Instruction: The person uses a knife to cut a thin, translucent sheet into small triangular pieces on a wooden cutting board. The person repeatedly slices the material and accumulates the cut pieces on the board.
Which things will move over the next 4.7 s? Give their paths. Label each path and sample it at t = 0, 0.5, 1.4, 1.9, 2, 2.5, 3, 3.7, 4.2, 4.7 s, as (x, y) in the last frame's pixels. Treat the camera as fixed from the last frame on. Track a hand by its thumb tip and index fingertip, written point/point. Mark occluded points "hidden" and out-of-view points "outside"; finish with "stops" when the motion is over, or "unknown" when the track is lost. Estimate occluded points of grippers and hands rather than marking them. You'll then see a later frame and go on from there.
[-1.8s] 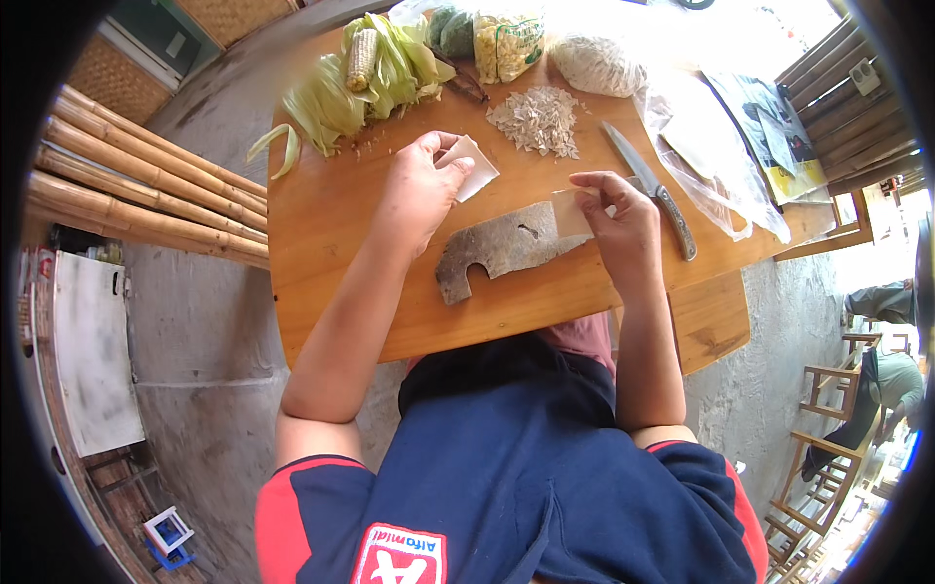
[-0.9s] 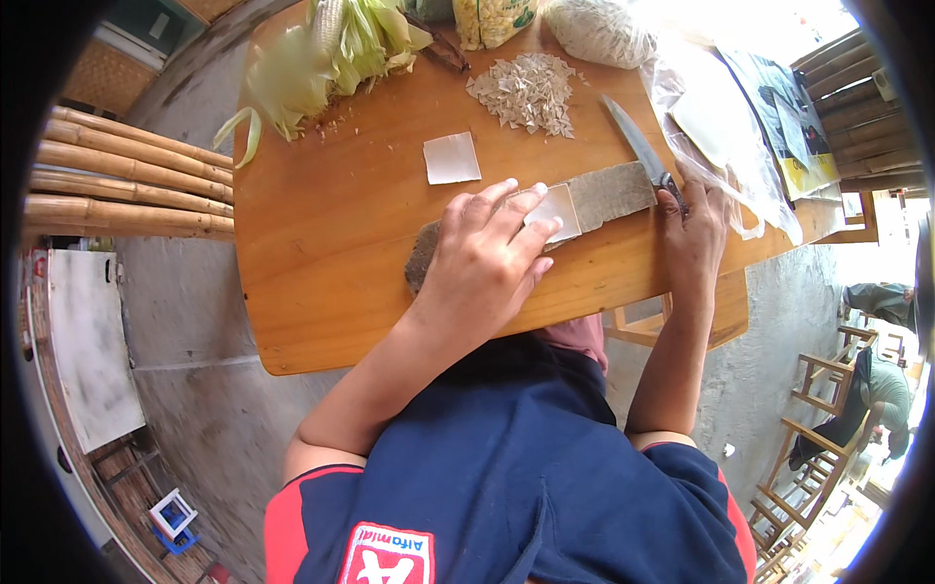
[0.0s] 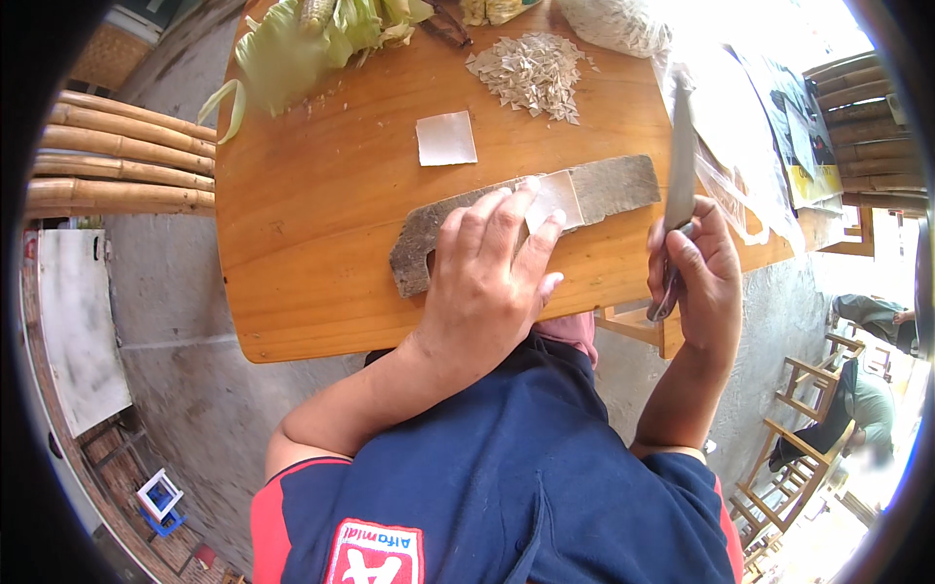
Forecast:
kitchen knife: (679, 197) (590, 219) (576, 215) (586, 222) (590, 223) (606, 235) (648, 260) (604, 265) (637, 261) (596, 232)
translucent sheet piece: (557, 200) (553, 204) (553, 204) (554, 202) (554, 202) (553, 200) (562, 215) (540, 213) (558, 203) (559, 205)
translucent triangular sheet: hidden hidden hidden hidden hidden hidden (568, 190) hidden hidden (464, 144)
left hand: (547, 279)/(557, 217) (549, 293)/(551, 227) (546, 302)/(569, 241) (548, 306)/(563, 233) (548, 306)/(563, 236) (547, 306)/(562, 235) (552, 209)/(561, 157) (515, 228)/(538, 182) (552, 224)/(544, 187) (542, 276)/(552, 223)
right hand: (671, 227)/(668, 202) (622, 240)/(608, 215) (626, 269)/(592, 211) (641, 276)/(610, 221) (643, 278)/(614, 224) (665, 287)/(637, 243) (669, 294)/(662, 261) (634, 300)/(624, 261) (652, 293)/(648, 253) (625, 279)/(606, 220)

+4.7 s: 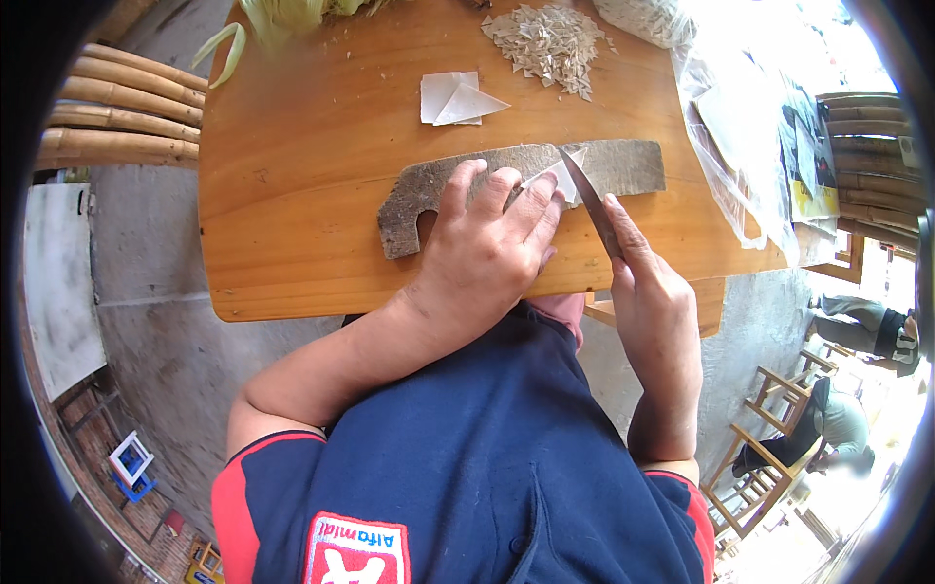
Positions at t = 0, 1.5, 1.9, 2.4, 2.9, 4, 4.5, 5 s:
kitchen knife: (596, 212) (588, 230) (636, 246) (619, 240) (628, 210) (607, 200) (653, 235) (612, 212)
translucent sheet piece: (561, 180) (564, 175) (572, 173) (582, 170) (579, 180) (581, 180) (583, 180) (590, 182)
left hand: (535, 251)/(553, 198) (530, 248)/(554, 195) (548, 243)/(561, 189) (565, 240)/(580, 174) (556, 239)/(567, 185) (553, 236)/(565, 184) (561, 239)/(574, 179) (565, 242)/(585, 176)
right hand: (621, 265)/(609, 201) (631, 317)/(608, 237) (661, 301)/(648, 234) (657, 291)/(632, 229) (667, 260)/(639, 195) (667, 262)/(623, 198) (682, 284)/(662, 218) (638, 277)/(626, 202)

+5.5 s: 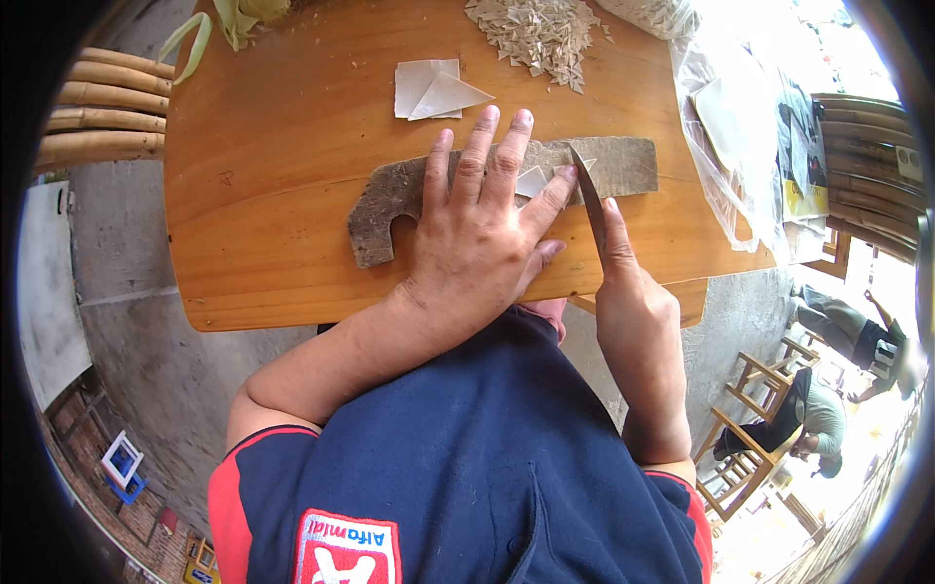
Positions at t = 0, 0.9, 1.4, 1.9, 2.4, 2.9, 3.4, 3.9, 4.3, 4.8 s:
kitchen knife: (593, 207) (631, 216) (617, 196) (617, 203) (631, 218) (618, 212) (612, 207) (601, 199) (619, 226) (629, 202)
right hand: (612, 282)/(608, 200) (664, 265)/(647, 208) (671, 248)/(635, 189) (669, 260)/(635, 194) (670, 270)/(651, 209) (647, 269)/(634, 202) (639, 278)/(630, 200) (620, 280)/(614, 195) (635, 288)/(633, 219) (652, 265)/(640, 203)

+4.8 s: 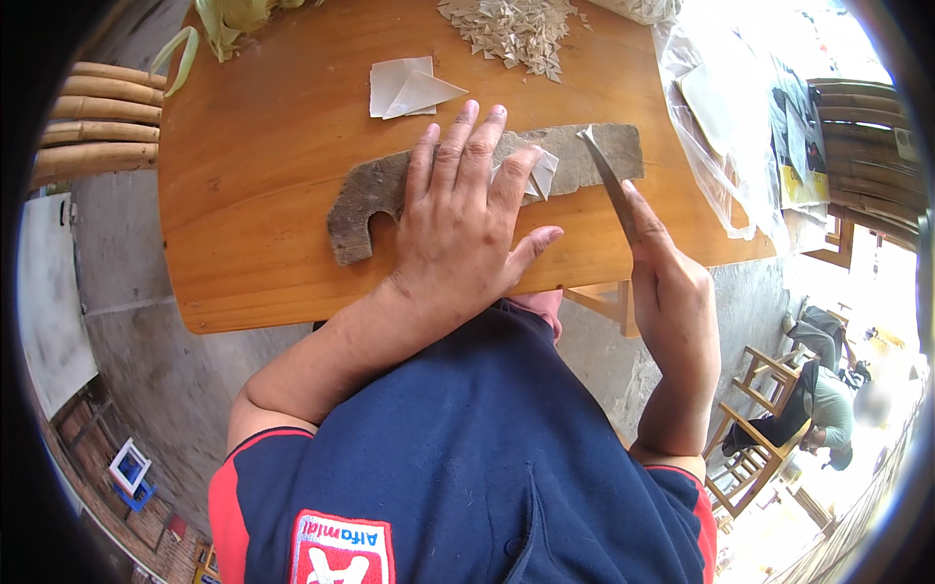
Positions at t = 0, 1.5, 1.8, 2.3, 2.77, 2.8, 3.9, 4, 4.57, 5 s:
kitchen knife: (615, 191) (590, 193) (586, 191) (590, 195) (637, 185) (634, 184) (631, 198) (636, 192) (619, 182) (615, 179)
left hand: (549, 229)/(530, 148) (548, 236)/(561, 154) (547, 237)/(560, 156) (548, 233)/(551, 156) (567, 217)/(553, 134) (569, 213)/(555, 131) (570, 201)/(584, 133) (570, 202)/(589, 137) (570, 206)/(580, 146) (569, 205)/(584, 143)
right hand: (642, 255)/(626, 192) (616, 254)/(604, 192) (610, 256)/(600, 190) (616, 257)/(604, 193) (656, 236)/(649, 184) (656, 234)/(648, 182) (657, 255)/(649, 197) (660, 248)/(653, 188) (650, 239)/(638, 176) (649, 241)/(632, 175)

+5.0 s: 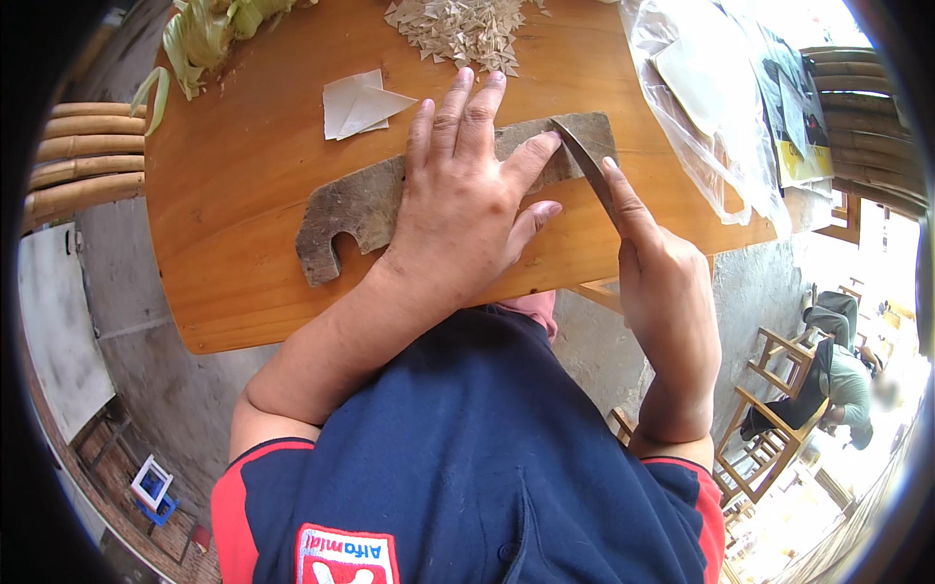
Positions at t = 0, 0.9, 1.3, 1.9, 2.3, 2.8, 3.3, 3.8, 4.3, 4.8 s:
kitchen knife: (592, 172) (591, 187) (587, 180) (576, 174) (577, 174) (573, 172) (579, 194) (573, 211) (558, 220) (570, 188)
left hand: (545, 203)/(554, 137) (541, 193)/(530, 130) (528, 189)/(525, 139) unknown
right hand: (634, 235)/(609, 166) (630, 241)/(606, 184) (630, 237)/(604, 179) (624, 233)/(592, 172) (626, 232)/(594, 170) (624, 238)/(591, 174) (623, 250)/(598, 189) (617, 261)/(592, 206) (600, 272)/(572, 213) (616, 241)/(584, 185)

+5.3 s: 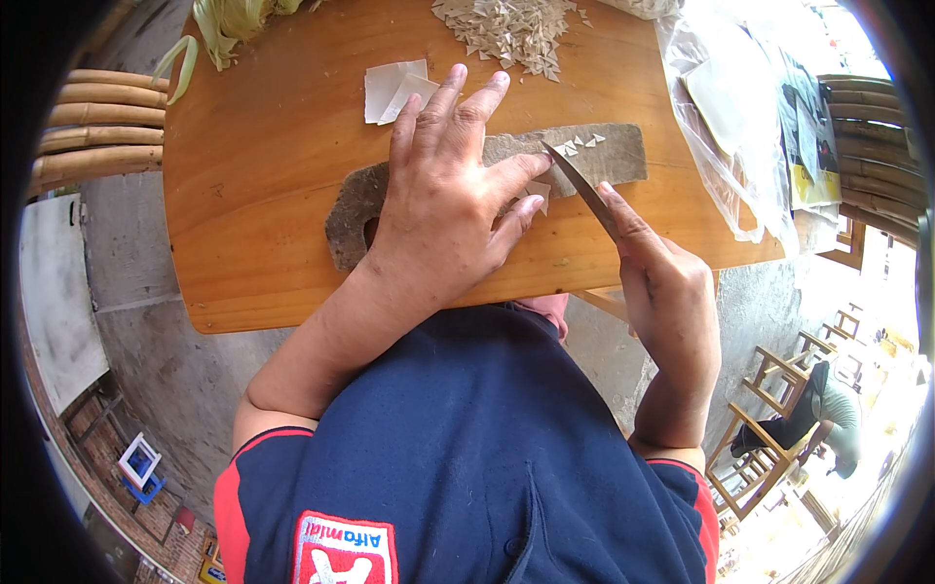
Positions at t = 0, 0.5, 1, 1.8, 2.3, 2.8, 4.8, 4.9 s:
kitchen knife: (587, 193) (587, 193) (596, 205) (597, 200) (587, 196) (603, 214) (623, 208) (621, 212)
right hand: (632, 253)/(606, 190) (635, 252)/(605, 193) (636, 258)/(612, 203) (636, 257)/(616, 198) (625, 264)/(603, 192) (631, 272)/(621, 210) (665, 250)/(636, 198) (664, 253)/(638, 202)

